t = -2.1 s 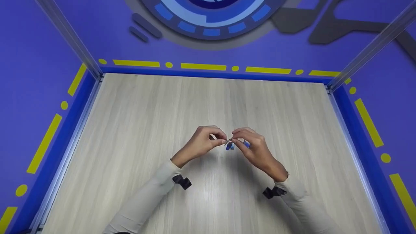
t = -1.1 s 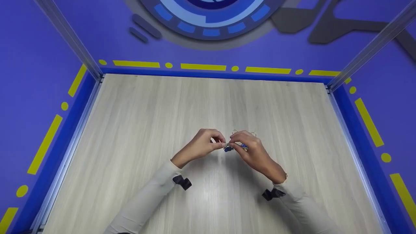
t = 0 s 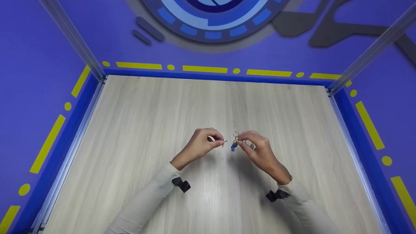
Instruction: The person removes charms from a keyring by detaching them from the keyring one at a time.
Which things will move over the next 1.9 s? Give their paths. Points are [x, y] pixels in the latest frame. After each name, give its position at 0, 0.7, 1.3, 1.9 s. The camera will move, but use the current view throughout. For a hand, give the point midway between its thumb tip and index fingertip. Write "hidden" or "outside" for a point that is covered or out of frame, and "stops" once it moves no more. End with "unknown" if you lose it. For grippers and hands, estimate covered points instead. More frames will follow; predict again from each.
blue charm keychain: [235, 143] [224, 150] [222, 146] [224, 145]
small metal keyring with key: [224, 143] [214, 153] [209, 144] [208, 136]
left hand: [226, 145] [215, 153] [211, 145] [210, 137]
right hand: [239, 144] [229, 146] [230, 138] [229, 136]

